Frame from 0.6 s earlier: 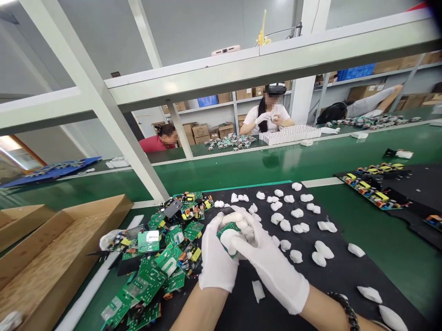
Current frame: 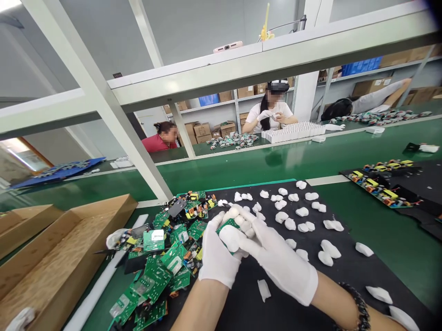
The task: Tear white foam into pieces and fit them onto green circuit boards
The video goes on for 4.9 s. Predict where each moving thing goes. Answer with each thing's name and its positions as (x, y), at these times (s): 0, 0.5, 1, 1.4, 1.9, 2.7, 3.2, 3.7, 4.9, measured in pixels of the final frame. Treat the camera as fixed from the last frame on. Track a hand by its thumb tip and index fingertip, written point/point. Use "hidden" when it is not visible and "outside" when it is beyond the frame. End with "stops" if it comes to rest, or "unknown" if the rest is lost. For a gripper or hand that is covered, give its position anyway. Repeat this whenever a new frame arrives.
green circuit board with yellow transformer: (230, 234) (228, 236) (231, 236) (230, 237) (231, 236) (241, 238) (240, 239) (238, 236) (234, 236)
white foam piece: (229, 237) (228, 239) (230, 238) (230, 239) (233, 238) (243, 239) (242, 240) (238, 236) (234, 235)
left hand: (244, 236)/(228, 213) (226, 214)/(226, 211) (242, 242)/(224, 211) (235, 223)/(223, 211) (229, 219)/(228, 211) (235, 210)/(246, 215) (237, 210)/(253, 224) (237, 215)/(241, 211) (234, 208)/(239, 214)
right hand: (237, 234)/(234, 204) (235, 237)/(231, 208) (241, 232)/(230, 206) (241, 236)/(236, 203) (240, 235)/(233, 208) (243, 242)/(234, 218) (242, 240)/(234, 208) (242, 232)/(238, 200) (242, 250)/(235, 202)

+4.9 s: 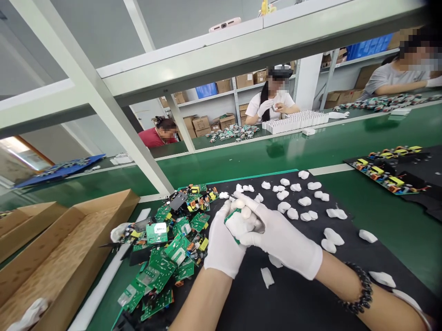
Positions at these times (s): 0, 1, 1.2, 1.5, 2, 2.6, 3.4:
green circuit board with yellow transformer: (236, 226) (238, 226) (241, 226) (251, 228) (220, 202) (215, 201) hidden
white foam piece: (237, 225) (239, 227) (241, 227) (252, 230) hidden hidden hidden
left hand: (236, 199)/(241, 205) (240, 209)/(238, 203) (239, 201)/(249, 206) (244, 200)/(260, 211) (227, 204)/(226, 190) (225, 202)/(220, 191) unknown
right hand: (245, 240)/(237, 193) (245, 228)/(238, 195) (246, 226)/(234, 204) (245, 224)/(237, 215) (260, 198)/(250, 190) (259, 215)/(260, 214) (260, 202)/(255, 194)

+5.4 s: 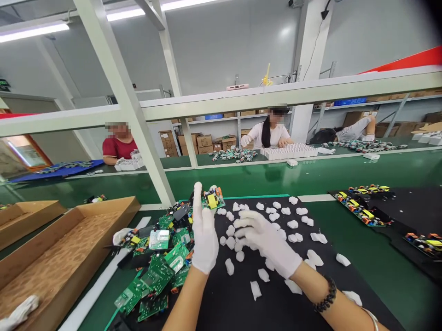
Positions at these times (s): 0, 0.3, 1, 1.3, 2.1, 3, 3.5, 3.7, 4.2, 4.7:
green circuit board with yellow transformer: hidden (216, 204) (200, 214) (206, 216) hidden hidden (244, 236) (247, 240) (248, 242) (250, 246)
white foam piece: (229, 267) (229, 267) hidden hidden hidden (245, 219) (241, 225) (246, 229) (247, 233) (249, 239)
right hand: (244, 235)/(236, 214) outside/(203, 308) outside/(219, 303) outside/(207, 270) (221, 283)/(209, 279) (252, 217)/(248, 217) (249, 226)/(238, 220) (249, 222)/(240, 220) (250, 229)/(239, 215) (247, 239)/(237, 226)

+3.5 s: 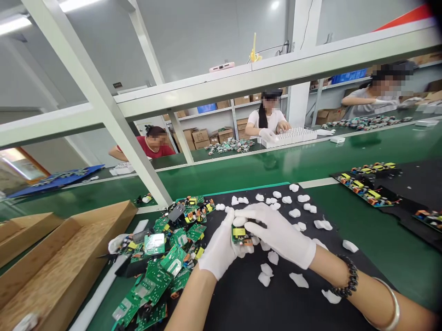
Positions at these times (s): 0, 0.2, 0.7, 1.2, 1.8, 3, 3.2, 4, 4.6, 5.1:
green circuit board with yellow transformer: (241, 234) (245, 239) (246, 241) (248, 246) (246, 244) (241, 243) (245, 244) (238, 242) (247, 248) (242, 231)
white foam piece: (239, 222) (244, 226) (246, 230) (248, 237) hidden (241, 234) (245, 236) (238, 232) (246, 240) (241, 221)
left hand: (237, 207)/(250, 220) (238, 209)/(256, 218) (241, 213)/(259, 223) (241, 214)/(260, 227) (234, 209)/(254, 222) (232, 209)/(256, 226) (233, 209)/(260, 227) (242, 216)/(262, 226) (243, 215)/(268, 223) (241, 213)/(257, 206)
right hand: (246, 224)/(233, 218) (245, 219)/(235, 218) (246, 228)/(235, 212) (244, 239)/(233, 224) (240, 237)/(233, 225) (245, 218)/(231, 216) (245, 222)/(232, 212) (251, 216)/(237, 203) (254, 205)/(236, 210) unknown

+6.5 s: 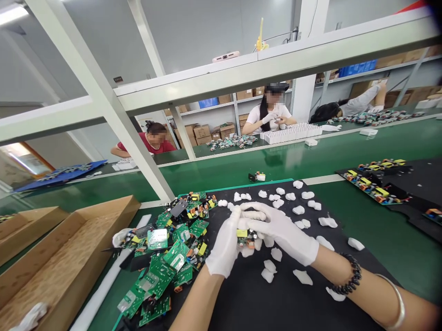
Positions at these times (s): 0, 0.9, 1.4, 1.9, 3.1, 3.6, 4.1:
green circuit board with yellow transformer: (246, 235) (250, 238) (253, 230) (253, 234) (247, 230) (251, 237) (245, 238)
white foam piece: (243, 224) (249, 231) (254, 235) hidden hidden hidden (244, 227)
left hand: (241, 203)/(258, 212) (242, 214)/(261, 222) (243, 226)/(258, 222) (246, 226)/(265, 222) (246, 207)/(257, 202) (239, 209)/(257, 211) (255, 216)/(267, 219)
right hand: (243, 222)/(238, 208) (251, 224)/(251, 232) (254, 226)/(255, 243) (254, 240)/(252, 245) (252, 215)/(246, 198) (244, 225)/(241, 227) (259, 195)/(242, 203)

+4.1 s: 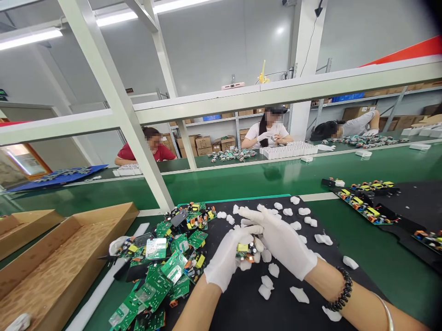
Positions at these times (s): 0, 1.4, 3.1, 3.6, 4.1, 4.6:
green circuit board with yellow transformer: (245, 250) (253, 243) (272, 187) stops
white foam piece: (244, 239) hidden hidden (279, 185) stops
left hand: (255, 229)/(266, 232) (247, 233)/(257, 232) (191, 208)/(229, 197) (231, 216)/(267, 220) (314, 282)/(326, 266) (374, 318)/(372, 316)
right hand: (259, 208)/(243, 215) (247, 255)/(238, 225) unknown

